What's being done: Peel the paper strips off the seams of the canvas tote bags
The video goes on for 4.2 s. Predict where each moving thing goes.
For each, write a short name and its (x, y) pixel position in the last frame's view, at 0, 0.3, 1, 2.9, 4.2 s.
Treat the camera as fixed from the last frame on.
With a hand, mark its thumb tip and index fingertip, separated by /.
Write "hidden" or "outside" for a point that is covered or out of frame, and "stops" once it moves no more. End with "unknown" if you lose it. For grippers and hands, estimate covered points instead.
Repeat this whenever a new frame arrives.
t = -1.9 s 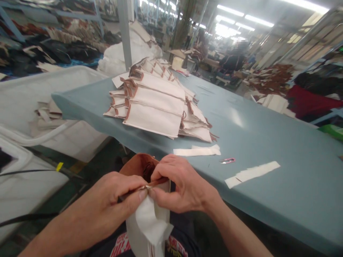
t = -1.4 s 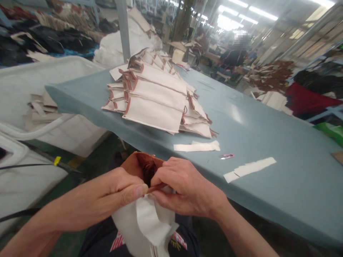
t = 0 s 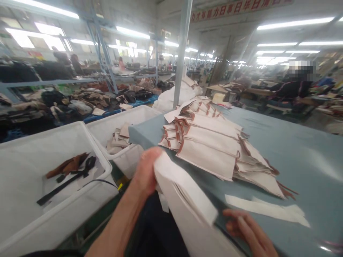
cream canvas bag with brown trim: (190, 211) (136, 119) hidden hidden hidden
cream canvas bag with brown trim: (208, 148) (208, 148) (208, 148) (230, 256) outside
white paper strip: (163, 203) (126, 157) hidden hidden hidden
left hand: (178, 157)/(175, 177) (126, 109)/(122, 106) (173, 152)/(168, 145) unknown

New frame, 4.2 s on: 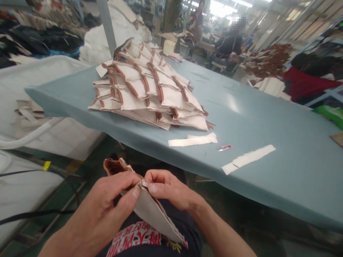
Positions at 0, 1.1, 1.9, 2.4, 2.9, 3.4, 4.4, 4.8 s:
cream canvas bag with brown trim: (149, 204) (131, 199) (127, 213) (128, 212) (132, 215) (130, 207) (134, 197) (135, 195)
left hand: (142, 185)/(142, 208) (134, 186)/(133, 202) (128, 199)/(129, 217) (121, 203)/(126, 215) (123, 192)/(111, 213) (125, 181)/(116, 203) (142, 177)/(140, 190) (138, 170)/(143, 192)
right hand: (140, 196)/(150, 191) (132, 190)/(144, 199) (122, 201)/(123, 194) (125, 190)/(125, 198) (120, 184)/(128, 194) (129, 179)/(133, 182) (135, 185)/(146, 191) (135, 184)/(150, 190)

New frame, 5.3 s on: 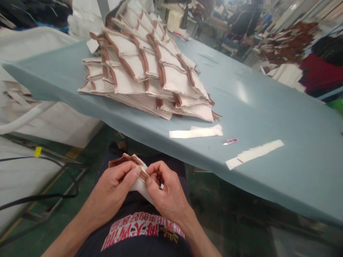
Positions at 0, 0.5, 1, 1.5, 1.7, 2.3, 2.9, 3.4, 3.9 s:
cream canvas bag with brown trim: (137, 180) (140, 174) (156, 183) (158, 181) (161, 180) (167, 174) stops
white paper strip: (195, 133) (195, 133) (195, 133) (195, 133) (200, 130) (200, 130) (206, 128) (229, 117) (264, 100)
left hand: (142, 167)/(141, 186) (148, 166)/(147, 181) (152, 166)/(149, 179) (154, 163)/(151, 173) (153, 161)/(153, 169) (173, 141)/(172, 133) (175, 141)/(173, 134) (175, 143)/(173, 134) (176, 144)/(173, 133)
right hand: (145, 179)/(146, 180) (155, 180)/(152, 179) (176, 152)/(178, 151) (172, 135)/(174, 135) (176, 132)/(174, 134) (179, 132)/(177, 135) (211, 123)/(206, 133) (253, 100)/(251, 103) (305, 70)/(301, 76)

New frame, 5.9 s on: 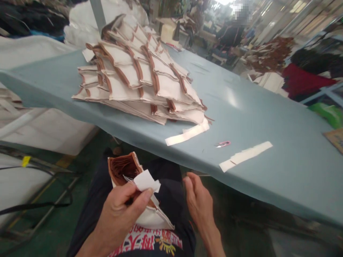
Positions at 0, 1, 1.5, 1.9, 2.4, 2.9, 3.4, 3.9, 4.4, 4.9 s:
cream canvas bag with brown trim: (140, 200) (121, 196) (131, 194) (133, 198) (124, 203) (123, 200) (124, 205) (126, 206) (125, 207) (129, 205)
white paper strip: (146, 181) (145, 182) (154, 187) (164, 178) (138, 196) (137, 191) (137, 193) stops
left hand: (151, 190)/(149, 203) (107, 181)/(113, 206) (121, 191)/(116, 206) (128, 188)/(128, 204) (129, 184)/(129, 201) (129, 182)/(126, 196) (130, 186)/(126, 199) (133, 185)/(127, 198) (134, 185)/(128, 197) (134, 193)/(135, 199)
right hand: (182, 176)/(182, 177) (140, 185)/(138, 189) (153, 185)/(149, 190) (161, 176)/(158, 185) (132, 192)/(137, 198) (129, 186)/(136, 192) (128, 191)/(138, 195) (130, 190)/(140, 195) (128, 191)/(138, 194) (131, 190)/(140, 193)

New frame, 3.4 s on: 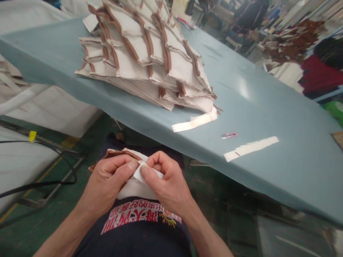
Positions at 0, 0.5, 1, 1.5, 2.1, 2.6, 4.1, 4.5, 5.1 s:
cream canvas bag with brown trim: (133, 182) (134, 183) (134, 183) (137, 182) (131, 181) (133, 184) (137, 193) (139, 185) (138, 190)
white paper strip: (146, 172) (147, 172) (146, 172) (147, 172) (146, 185) (149, 188) (144, 212) (147, 214) (152, 222)
left hand: (138, 165)/(134, 177) (141, 165)/(135, 176) (142, 165)/(136, 175) (143, 171)/(143, 178) (138, 176)/(139, 186) (136, 170)/(138, 179) (122, 176)/(126, 180) (124, 182)/(131, 185) (125, 183)/(137, 182)
right hand: (138, 169)/(146, 174) (139, 168)/(148, 174) (137, 170)/(146, 173) (139, 168)/(147, 173) (134, 174)/(146, 176) (146, 159)/(154, 166) (139, 182)/(139, 185) (142, 185)/(143, 186) (143, 188)/(144, 189)

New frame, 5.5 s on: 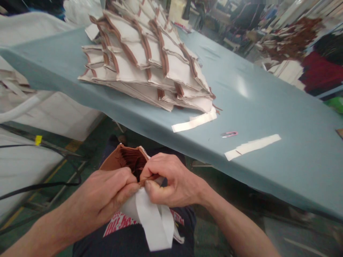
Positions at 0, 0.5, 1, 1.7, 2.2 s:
cream canvas bag with brown trim: (135, 194) (136, 193) (136, 199) (142, 186) (143, 188)
left hand: (135, 180)/(128, 197) (136, 185)/(129, 195) (139, 187)/(117, 199) (145, 169)/(129, 192) (149, 179)/(126, 195)
right hand: (149, 184)/(149, 190) (142, 182)/(145, 193) (139, 187)/(149, 192) (143, 178)/(149, 186) (143, 183)/(149, 189)

